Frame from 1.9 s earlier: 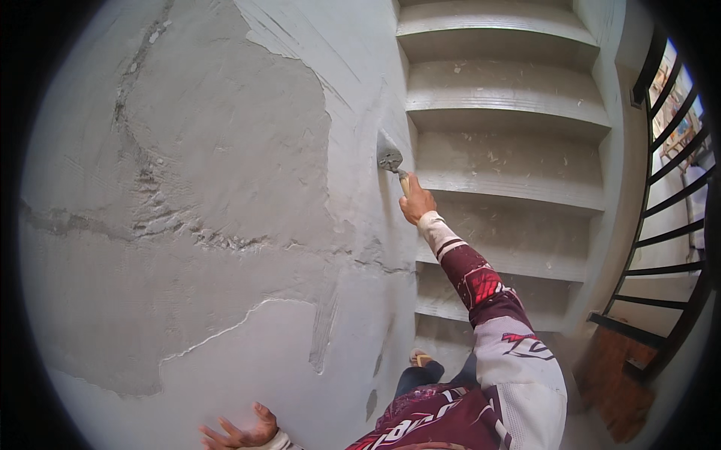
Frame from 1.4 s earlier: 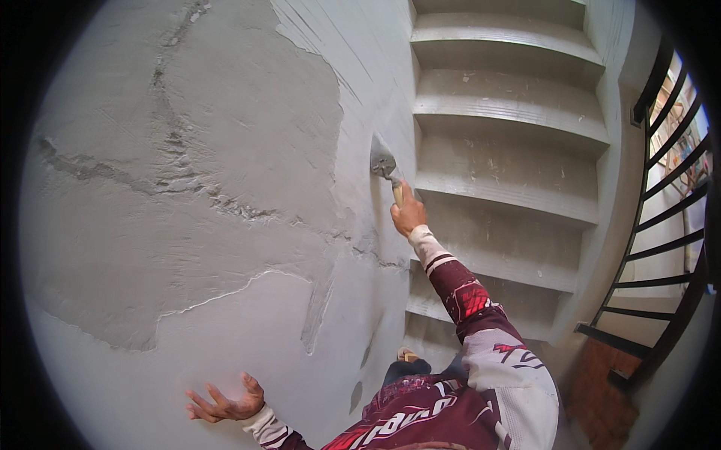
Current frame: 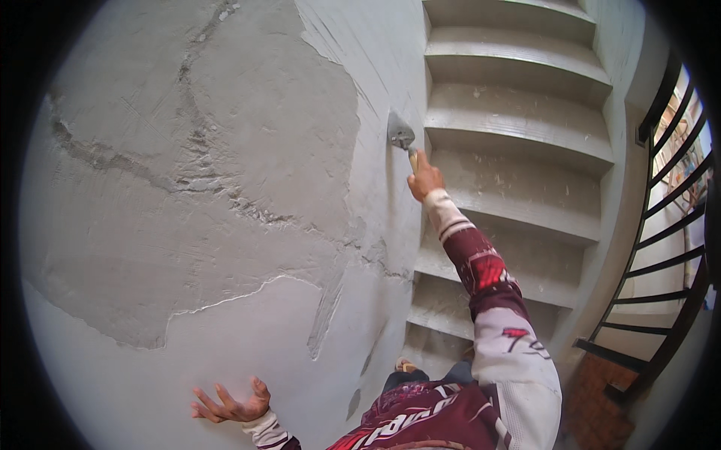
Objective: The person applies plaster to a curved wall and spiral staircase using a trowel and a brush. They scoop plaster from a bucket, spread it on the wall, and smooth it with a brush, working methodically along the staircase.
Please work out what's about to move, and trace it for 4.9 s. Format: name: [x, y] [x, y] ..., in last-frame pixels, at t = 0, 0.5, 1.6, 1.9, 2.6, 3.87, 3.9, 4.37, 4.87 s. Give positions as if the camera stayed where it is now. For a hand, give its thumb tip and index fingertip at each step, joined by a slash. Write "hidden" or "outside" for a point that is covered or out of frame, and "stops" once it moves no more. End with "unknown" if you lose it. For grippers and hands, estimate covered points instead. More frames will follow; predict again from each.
pointed steel trowel with wooden handle: [403, 139] [398, 151] [377, 225] [372, 224] [410, 212] [372, 299] [376, 297] [376, 311] [447, 345]
left hand: [250, 379]/[215, 382] [251, 376]/[217, 380] [250, 374]/[216, 377] [249, 375]/[215, 377] [249, 371]/[213, 376] [250, 375]/[212, 380] [251, 373]/[213, 378] [256, 384]/[217, 386] [385, 426]/[385, 420]
right hand: [415, 174]/[421, 151] [407, 193]/[414, 167] [382, 265]/[396, 240] [379, 265]/[393, 240] [406, 238]/[416, 224] [374, 337]/[387, 315] [377, 335]/[391, 314] [369, 339]/[383, 320] [440, 358]/[443, 359]

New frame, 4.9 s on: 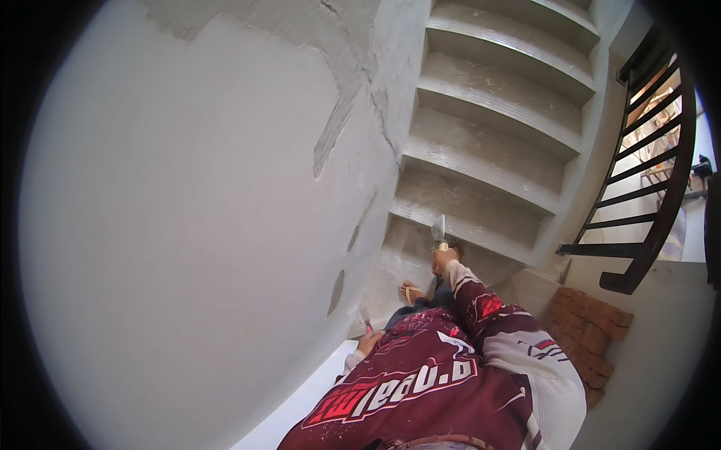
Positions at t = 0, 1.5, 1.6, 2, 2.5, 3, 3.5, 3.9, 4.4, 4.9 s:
pointed steel trowel with wooden handle: [439, 234] [358, 172] [362, 170] [370, 180] [367, 164] [362, 171] [431, 201] [447, 190] outside outside
left hand: [381, 335]/[378, 328] [352, 350]/[346, 348] [354, 349]/[347, 347] [359, 337]/[354, 337] [360, 329]/[357, 330] [358, 319]/[353, 320] [365, 318]/[360, 319] [358, 276]/[346, 270] [403, 273]/[390, 269] [440, 338]/[434, 340]
right hand: [433, 248]/[435, 250] [368, 208]/[385, 191] [367, 210]/[385, 191] [363, 213]/[383, 189] [359, 202]/[373, 193] [361, 206]/[370, 197] [418, 219]/[421, 219] [438, 207]/[438, 208] outside outside

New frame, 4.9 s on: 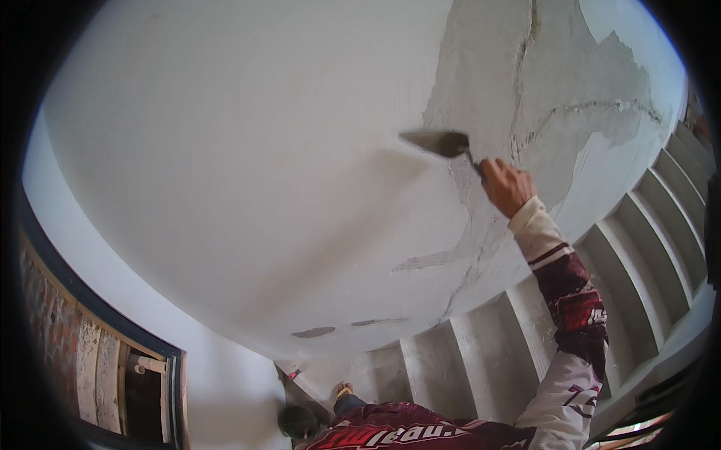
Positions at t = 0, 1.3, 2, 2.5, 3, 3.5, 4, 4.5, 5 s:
pointed steel trowel with wooden handle: [451, 144] [468, 154] [461, 184] [478, 180] [445, 351] [451, 322] [411, 284] [399, 278] [437, 287]
left hand: [323, 430]/[318, 428] [328, 424]/[326, 420] [328, 428]/[326, 424] [332, 430]/[328, 425] [319, 425]/[313, 420] [325, 399]/[323, 398] [304, 417]/[297, 415] [290, 399]/[286, 397] [304, 392]/[300, 389]
right hand: [487, 171]/[490, 164] [497, 184]/[501, 177] [503, 186]/[503, 183] [510, 203]/[503, 200] [442, 370]/[447, 370] [439, 336]/[444, 340] [383, 299]/[397, 302] [376, 293]/[388, 297] [412, 295]/[420, 300]

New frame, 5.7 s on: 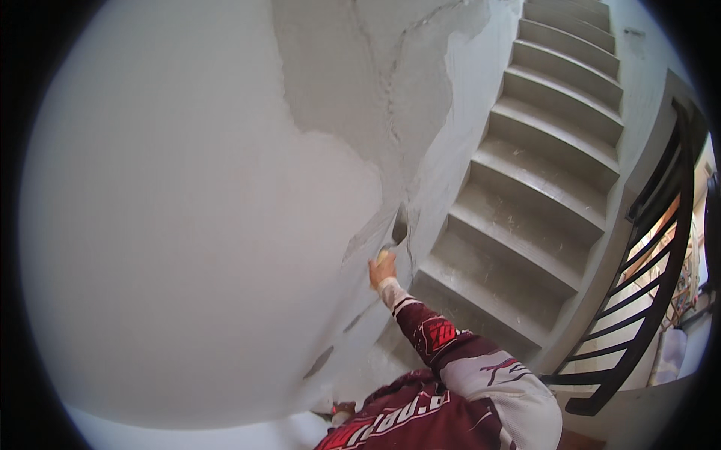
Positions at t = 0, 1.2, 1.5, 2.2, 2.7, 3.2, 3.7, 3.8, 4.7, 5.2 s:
pointed steel trowel with wooden handle: [399, 234] [426, 341] [391, 344] [465, 337] [423, 328] [420, 352] [385, 404] [383, 413] [370, 436] [368, 436]
left hand: [357, 403]/[354, 403] [359, 419]/[358, 421] [347, 424]/[347, 428] [428, 425]/[428, 428] [474, 430]/[478, 431] [455, 435]/[462, 436] [460, 439]/[464, 441] outside [471, 417]/[484, 417] [482, 405]/[494, 414]
right hand: [373, 260]/[389, 257] [443, 350]/[455, 347] [422, 355]/[433, 345] [478, 334]/[485, 322] [441, 322]/[448, 313] [431, 342]/[431, 332] [396, 386]/[396, 384] [397, 409]/[401, 407] [387, 427]/[383, 421] [379, 426]/[372, 425]

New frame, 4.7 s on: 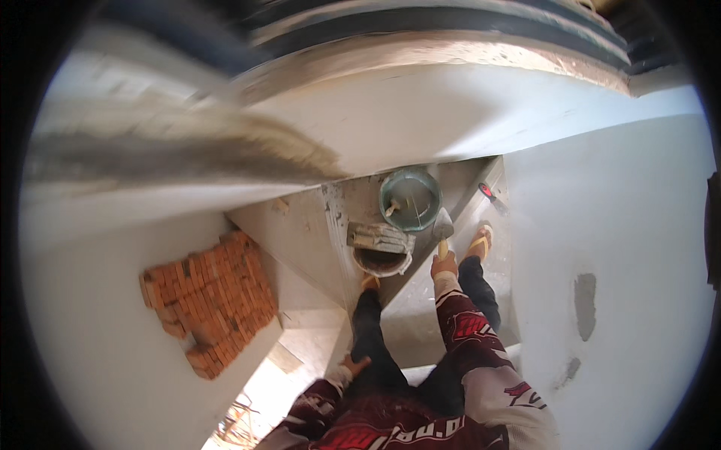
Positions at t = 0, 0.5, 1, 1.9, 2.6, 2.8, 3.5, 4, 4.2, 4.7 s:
pointed steel trowel with wooden handle: [443, 231] [426, 198] [423, 202] [386, 273] [400, 255] [400, 255] hidden hidden hidden hidden
green plastic bucket with wire handle: [409, 200] [409, 200] [409, 200] [409, 200] [412, 198] [416, 197] [454, 242] [443, 273] [442, 279] [427, 289]
paintbrush with pale wooden handle: [391, 208] [391, 208] [391, 208] [391, 208] [391, 208] [391, 208] [421, 236] [392, 250] [403, 260] [397, 278]
left hand: [371, 361]/[351, 352] [376, 380]/[346, 365] [371, 377]/[344, 363] [367, 367]/[344, 352] [367, 363]/[348, 352] [370, 353]/[356, 343] [449, 272]/[439, 265] [446, 303]/[429, 303] [442, 307]/[425, 306] [431, 309]/[414, 309]
right hand: [434, 255]/[445, 254] [427, 216]/[432, 206] [432, 224]/[432, 214] [391, 291]/[397, 285] [412, 203]/[412, 203] [414, 202]/[412, 201] [477, 261]/[482, 252] [439, 292]/[440, 294] [437, 296]/[437, 299] [426, 336]/[427, 336]

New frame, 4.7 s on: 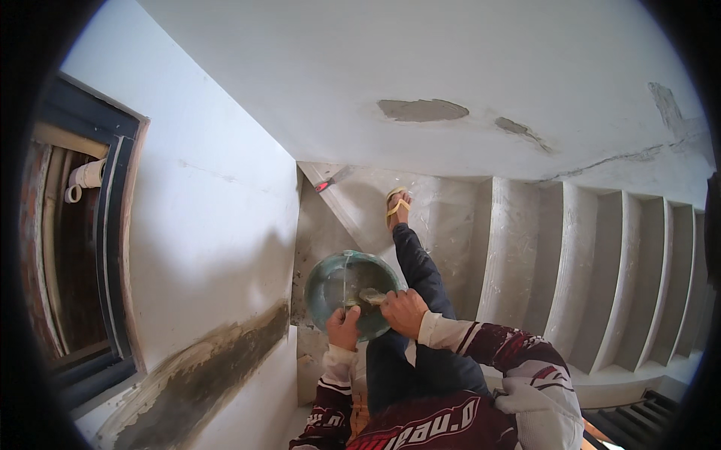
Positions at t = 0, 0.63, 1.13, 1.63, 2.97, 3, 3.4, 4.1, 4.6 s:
green plastic bucket with wire handle: [353, 295] [360, 291] [367, 277] [364, 286] [376, 317] [375, 317] stops
paintbrush with pale wooden handle: [375, 297] [390, 304] [399, 299] [386, 205] [423, 150] [442, 153] [354, 151] [444, 139] [364, 137]
left hand: [355, 306]/[351, 320] [364, 301]/[361, 317] [368, 290]/[363, 307] [361, 302]/[359, 316] [372, 335]/[370, 348] [372, 335]/[370, 347] [370, 335]/[368, 348] [368, 335]/[366, 348] [367, 330]/[362, 343]
right hand: [393, 313]/[396, 311] [414, 307]/[412, 304] [428, 301]/[422, 294] [425, 223]/[421, 205] [429, 178]/[435, 161] [432, 181]/[442, 164] [378, 176]/[381, 154] [458, 162]/[463, 149] [386, 159]/[395, 151]

